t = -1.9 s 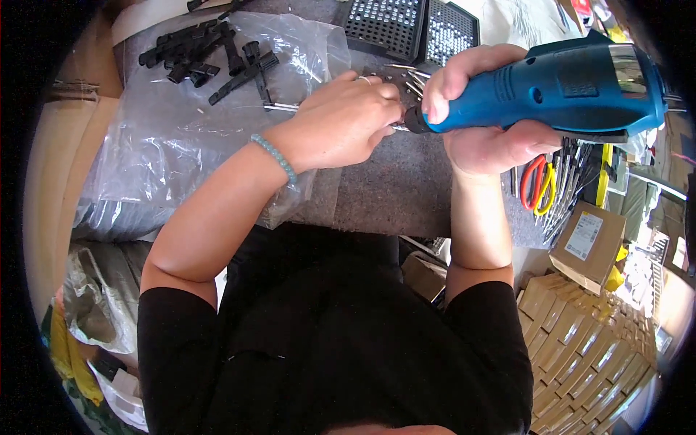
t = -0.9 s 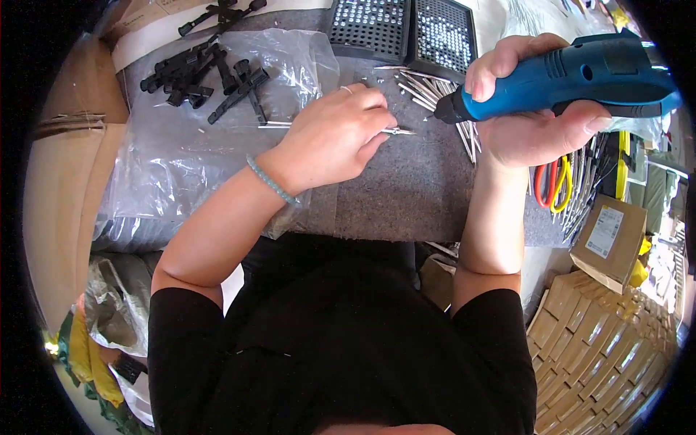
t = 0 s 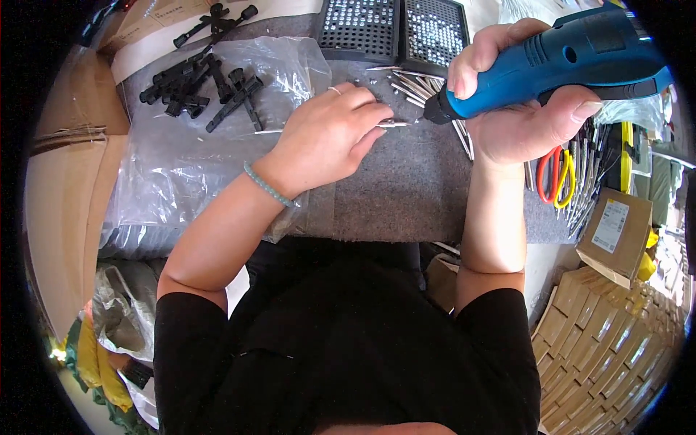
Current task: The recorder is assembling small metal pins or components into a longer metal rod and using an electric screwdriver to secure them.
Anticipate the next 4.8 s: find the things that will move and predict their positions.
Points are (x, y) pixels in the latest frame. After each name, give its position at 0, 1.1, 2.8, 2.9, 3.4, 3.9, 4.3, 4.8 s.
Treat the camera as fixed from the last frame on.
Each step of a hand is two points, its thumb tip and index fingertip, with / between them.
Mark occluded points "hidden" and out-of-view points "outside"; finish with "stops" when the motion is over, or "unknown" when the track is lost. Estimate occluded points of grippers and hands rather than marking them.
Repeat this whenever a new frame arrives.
blue electric screwdriver: (544, 65) (542, 60) outside outside (517, 1) (516, 2) (522, 7) (534, 46)
left hand: (375, 135)/(384, 120) (372, 125)/(381, 107) (380, 138)/(374, 139) (379, 135)/(373, 136) (380, 101)/(376, 77) (380, 96)/(375, 86) (380, 98)/(373, 83) (381, 130)/(379, 117)
right hand: (608, 149)/(516, 24) (605, 137)/(512, 19) outside outside (621, 61)/outside (630, 81)/outside (637, 100)/outside (627, 118)/outside

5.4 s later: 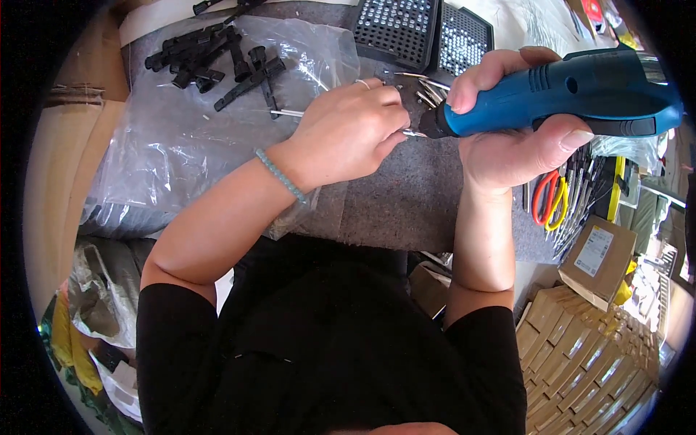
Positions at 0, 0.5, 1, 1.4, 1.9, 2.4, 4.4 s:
blue electric screwdriver: (549, 95) (544, 86) (548, 96) (554, 100) (569, 102) (594, 88) (575, 13)
long thin metal rod assembly: (348, 123) (348, 123) (347, 123) (348, 123) (352, 124) (348, 112) (326, 85)
left hand: (396, 139)/(398, 127) (397, 138)/(392, 131) (396, 136)/(391, 129) (399, 137)/(390, 130) (397, 139)/(393, 130) (390, 135)/(400, 120) (372, 98)/(383, 82)
right hand: (589, 147)/(513, 38) (569, 136)/(513, 34) (583, 203)/(508, 54) (582, 202)/(510, 53) (609, 201)/(547, 49) (628, 138)/(616, 64) (393, 103)/(397, 87)

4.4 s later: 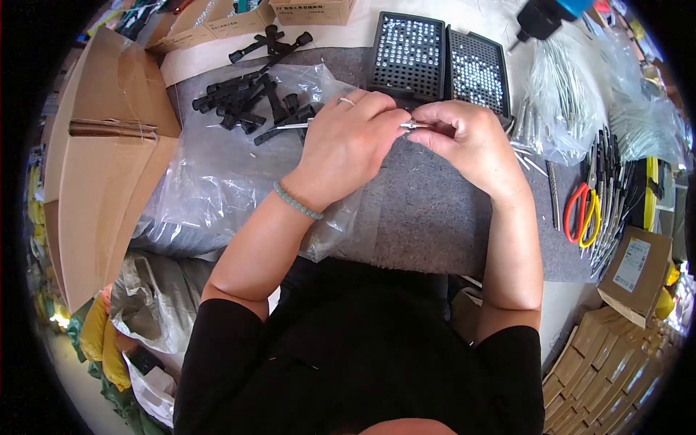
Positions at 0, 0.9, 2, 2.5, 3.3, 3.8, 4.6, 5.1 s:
long thin metal rod assembly: (353, 125) (352, 130) (357, 135) (360, 139) (361, 133) (365, 136) (366, 134) (366, 140)
left hand: (396, 133)/(404, 118) (398, 135)/(406, 115) (400, 142)/(414, 121) (399, 147)/(414, 130) (405, 146)/(421, 133) (403, 148)/(419, 135) (400, 144)/(417, 135) (399, 151)/(417, 142)
right hand: (415, 137)/(417, 120) (415, 137)/(419, 125) (427, 146)/(429, 131) (430, 144)/(433, 138) unknown

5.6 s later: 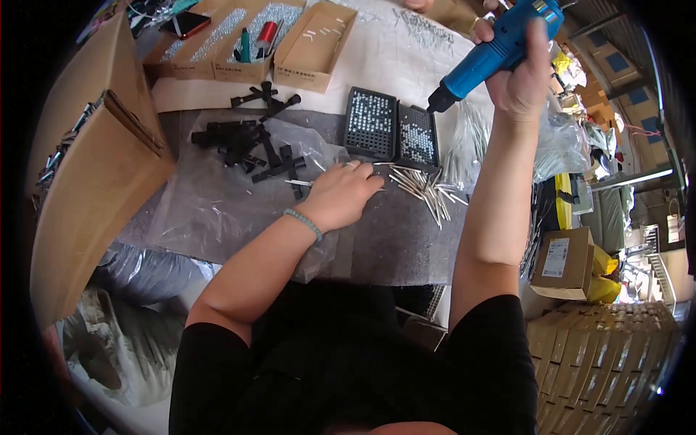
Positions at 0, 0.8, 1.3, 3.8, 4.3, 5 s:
blue electric screwdriver: (495, 54) (488, 67) (497, 96) (465, 122) (461, 135) (465, 140)
right hand: (555, 30)/outside (528, 55)/(499, 30) (508, 85)/(485, 80) (504, 115)/(480, 93) (504, 157)/(465, 91) (514, 175)/(457, 123)

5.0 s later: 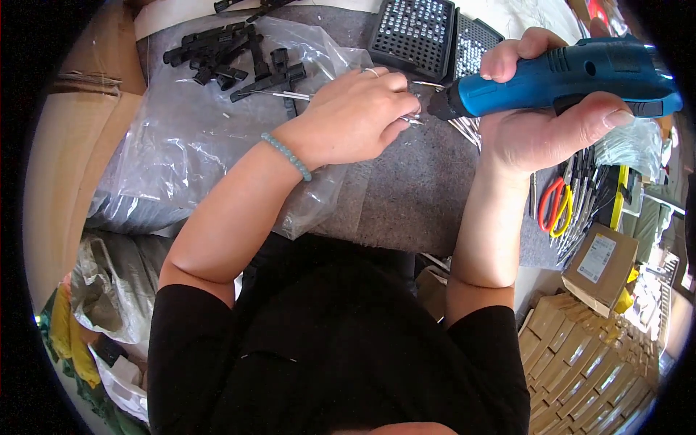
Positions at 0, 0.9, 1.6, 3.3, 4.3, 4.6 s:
blue electric screwdriver: (557, 78) (555, 75) (550, 67) (547, 65) (554, 66) (564, 75)
left hand: (402, 126)/(405, 112) (410, 121)/(402, 114) (410, 121)/(402, 114) (405, 117)/(397, 108) (410, 113)/(402, 107) (397, 126)/(401, 108)
right hand: (623, 163)/(558, 46) (623, 159)/(562, 43) (620, 148)/(553, 25) (608, 129)/(578, 7) (609, 123)/(573, 4) (624, 136)/(590, 20)

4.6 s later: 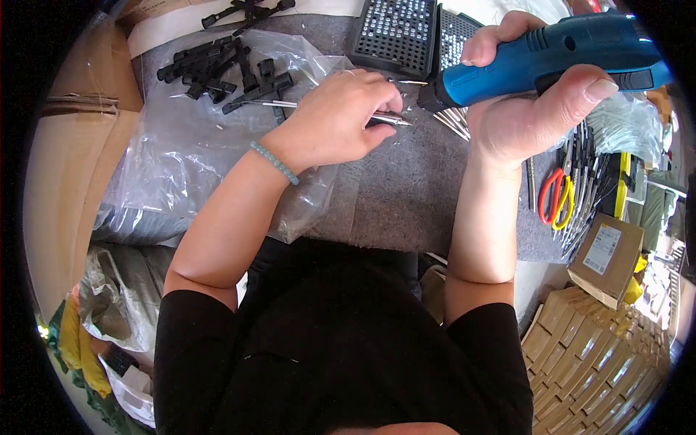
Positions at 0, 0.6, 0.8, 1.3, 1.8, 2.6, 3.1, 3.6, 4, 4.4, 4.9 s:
blue electric screwdriver: (544, 59) (533, 61) (529, 57) (520, 53) (515, 50) (524, 60) (526, 56) (494, 46) (512, 50) (515, 49) (569, 79)
long thin metal rod assembly: (337, 111) (338, 111) (338, 111) (337, 111) (337, 111) (339, 111) (338, 110) (351, 125) (337, 117) (337, 114) (345, 113)
left hand: (386, 127)/(388, 109) (387, 126)/(383, 113) (387, 125)/(381, 112) (388, 125)/(381, 112) (390, 126)/(391, 111) (403, 128)/(400, 113) (392, 129)/(397, 92) (382, 67)/(389, 36) (390, 133)/(383, 107) (398, 127)/(389, 112) (404, 129)/(405, 117)
right hand: (613, 115)/outside (602, 114)/outside (597, 108)/outside (583, 105)/(500, 6) (570, 75)/(474, 15) (575, 106)/outside (551, 83)/outside (517, 49)/outside (546, 74)/outside (543, 69)/outside (615, 125)/(540, 34)

